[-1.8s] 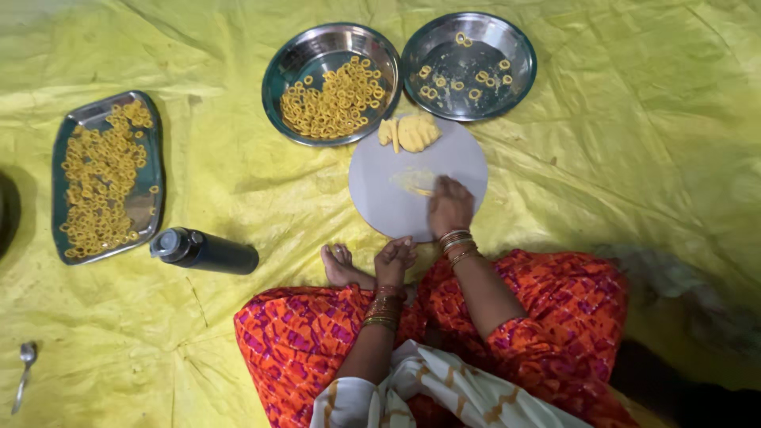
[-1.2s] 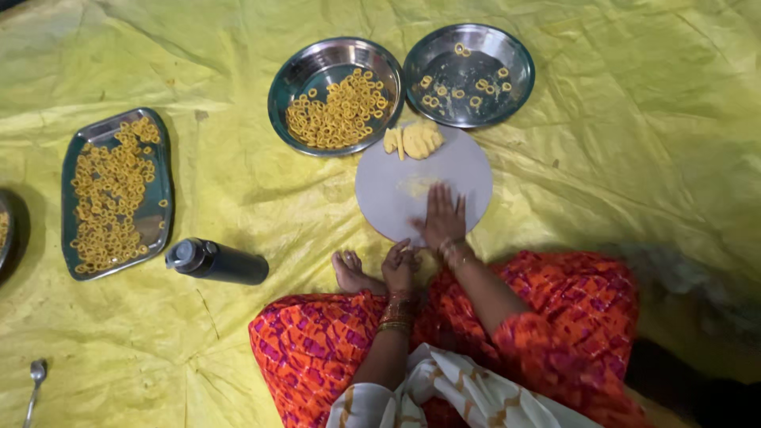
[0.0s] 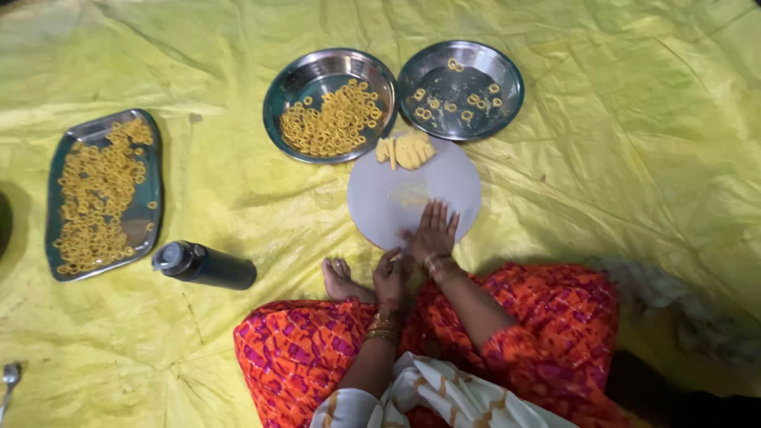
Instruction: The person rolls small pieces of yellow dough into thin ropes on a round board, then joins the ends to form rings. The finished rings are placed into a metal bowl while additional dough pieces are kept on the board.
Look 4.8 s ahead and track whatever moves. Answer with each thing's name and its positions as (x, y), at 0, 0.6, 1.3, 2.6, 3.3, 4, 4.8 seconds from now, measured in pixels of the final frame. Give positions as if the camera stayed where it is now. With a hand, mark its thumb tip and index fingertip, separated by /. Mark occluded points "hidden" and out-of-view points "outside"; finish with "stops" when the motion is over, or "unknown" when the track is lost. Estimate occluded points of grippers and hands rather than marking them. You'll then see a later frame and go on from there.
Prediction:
left hand: (401, 258)/(400, 249) (399, 259)/(398, 247) (400, 255)/(399, 246) (407, 260)/(407, 261) (441, 292)/(423, 294) (442, 294)/(423, 280) (455, 298)/(437, 301)
right hand: (400, 222)/(435, 196) (402, 221)/(432, 196) (399, 222)/(430, 196) (395, 221)/(417, 192) (424, 245)/(458, 206) (450, 233)/(454, 220) (449, 232)/(449, 212)

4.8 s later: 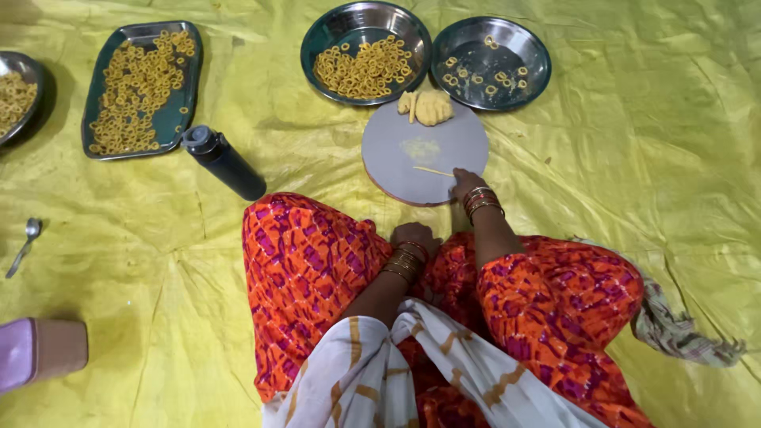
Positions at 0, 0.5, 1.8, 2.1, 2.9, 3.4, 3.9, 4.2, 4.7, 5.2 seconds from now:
yellow dough rope: (435, 171) (435, 171) hidden hidden (433, 158) hidden hidden hidden (417, 154) (426, 146)
left hand: (442, 240)/(424, 241) (445, 247)/(434, 249) (393, 147)/(385, 145) (392, 148)/(385, 144) (389, 146)/(388, 144) stops
right hand: (450, 189)/(454, 171) (455, 185)/(456, 180) (395, 166)/(427, 141) (400, 146)/(430, 125) (389, 170)/(418, 150) (401, 156)/(433, 134) (398, 154)/(428, 130) (398, 160)/(425, 134) (387, 178)/(416, 154) (402, 153)/(434, 133)

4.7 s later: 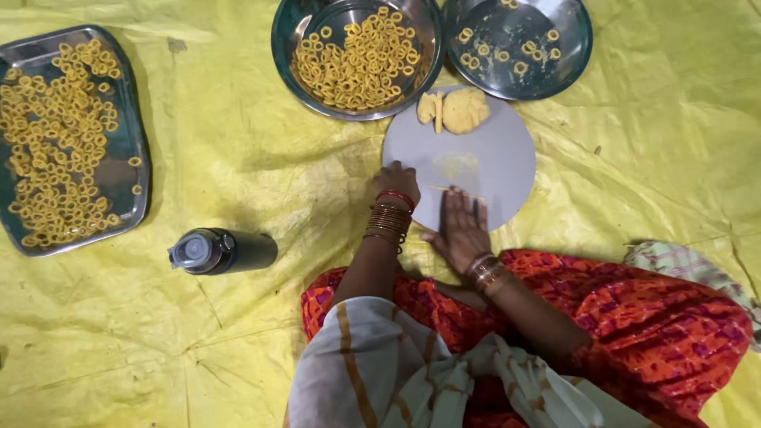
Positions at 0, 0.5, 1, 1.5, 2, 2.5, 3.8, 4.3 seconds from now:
yellow dough rope: (449, 190) (458, 177) (466, 164) (462, 158) (473, 183) (462, 188) (459, 205) (452, 195)
left hand: (410, 182)/(409, 177) (412, 185)/(410, 174) (411, 188)/(407, 176) (411, 189)/(409, 179) (412, 184)/(410, 177) (432, 163)/(403, 144) (425, 157)/(402, 161) (424, 157)/(402, 162)
right hand: (423, 231)/(449, 192) (433, 195)/(467, 161) (447, 179)/(479, 145) (439, 173)/(471, 141) (422, 182)/(452, 149) (418, 194)/(436, 157) (413, 216)/(431, 176) (484, 202)/(480, 198)

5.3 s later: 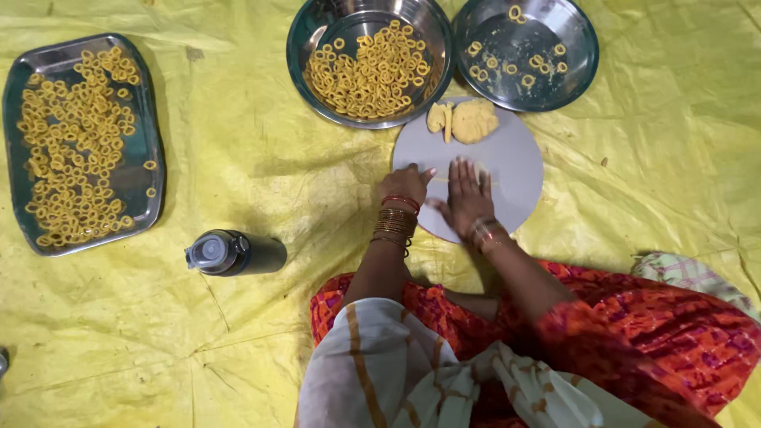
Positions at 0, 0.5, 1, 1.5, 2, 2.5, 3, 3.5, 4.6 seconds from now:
yellow dough rope: (452, 181) (469, 201) (469, 202) (466, 202) (472, 194) (456, 182) (459, 180) (463, 190) (472, 190)
left hand: (435, 170)/(415, 175) (414, 180)/(414, 172) (414, 181)/(411, 167) (412, 182)/(411, 167) (411, 182)/(409, 159) (409, 185)/(408, 163) (408, 182)/(408, 165) (409, 182)/(409, 167) (412, 183)/(411, 177)
right hand: (432, 201)/(456, 164) (426, 242)/(442, 196) (418, 241)/(434, 197) (417, 244)/(434, 198) (426, 213)/(447, 169) (428, 193)/(455, 155) (433, 195)/(462, 157) (437, 212)/(463, 175) (470, 222)/(491, 181)

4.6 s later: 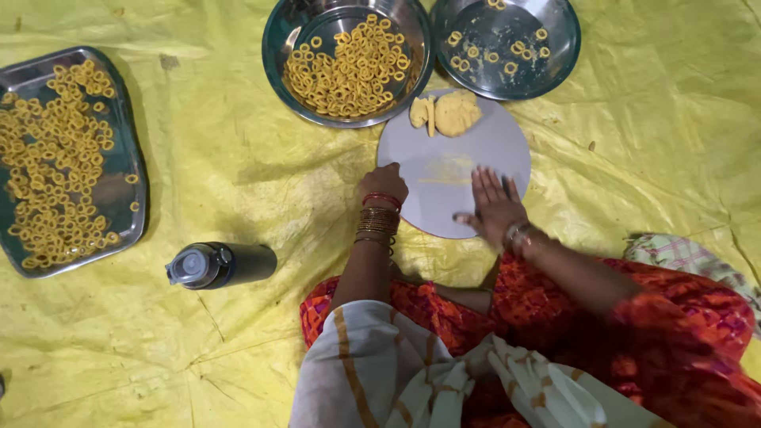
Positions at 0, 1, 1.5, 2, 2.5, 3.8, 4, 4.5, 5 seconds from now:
yellow dough rope: (458, 182) (459, 179) (456, 188) (441, 191) (440, 182) (431, 189) (432, 190) (444, 178) (437, 184)
left hand: (397, 178)/(396, 172) (398, 179)/(394, 174) (401, 177)/(400, 165) (410, 189)/(418, 191) (424, 191)/(427, 183) (427, 190)/(430, 171) (430, 193)/(427, 173) (425, 185)/(421, 173) (423, 181)/(422, 165)
right hand: (457, 214)/(477, 172) (470, 212)/(491, 172) (479, 224)/(489, 187) (461, 200)/(460, 182) (461, 190)/(453, 183) (442, 191)/(446, 187) (442, 192)/(443, 189) (453, 184)/(450, 175) (451, 189)/(452, 178)

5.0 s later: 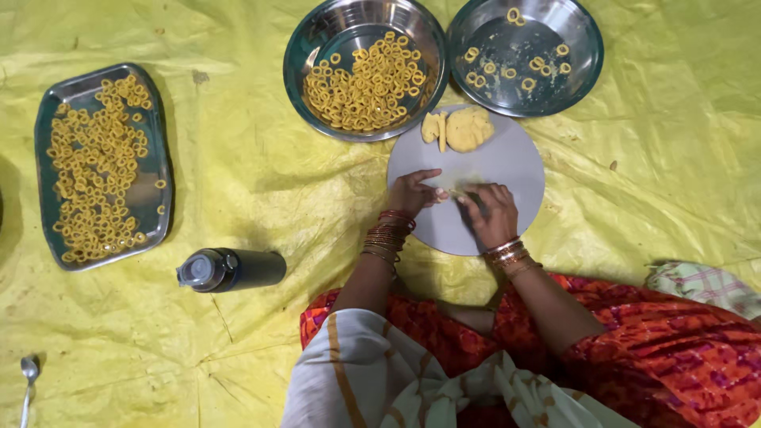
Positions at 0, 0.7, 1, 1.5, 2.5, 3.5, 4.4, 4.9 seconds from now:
small yellow dough ring: (441, 193) (503, 112) (534, 70) stops
left hand: (441, 190)/(441, 174) (433, 179)/(437, 170) (440, 184)/(441, 175) (445, 204)/(443, 197) (441, 193)/(447, 193) (439, 185)/(444, 182) stops
right hand: (466, 200)/(467, 189) (512, 123)/(502, 119) (465, 195)/(469, 184) (465, 203)/(460, 199) (470, 196)/(462, 185) (452, 205)/(448, 202) (460, 196)/(454, 188) (476, 197)/(462, 181)

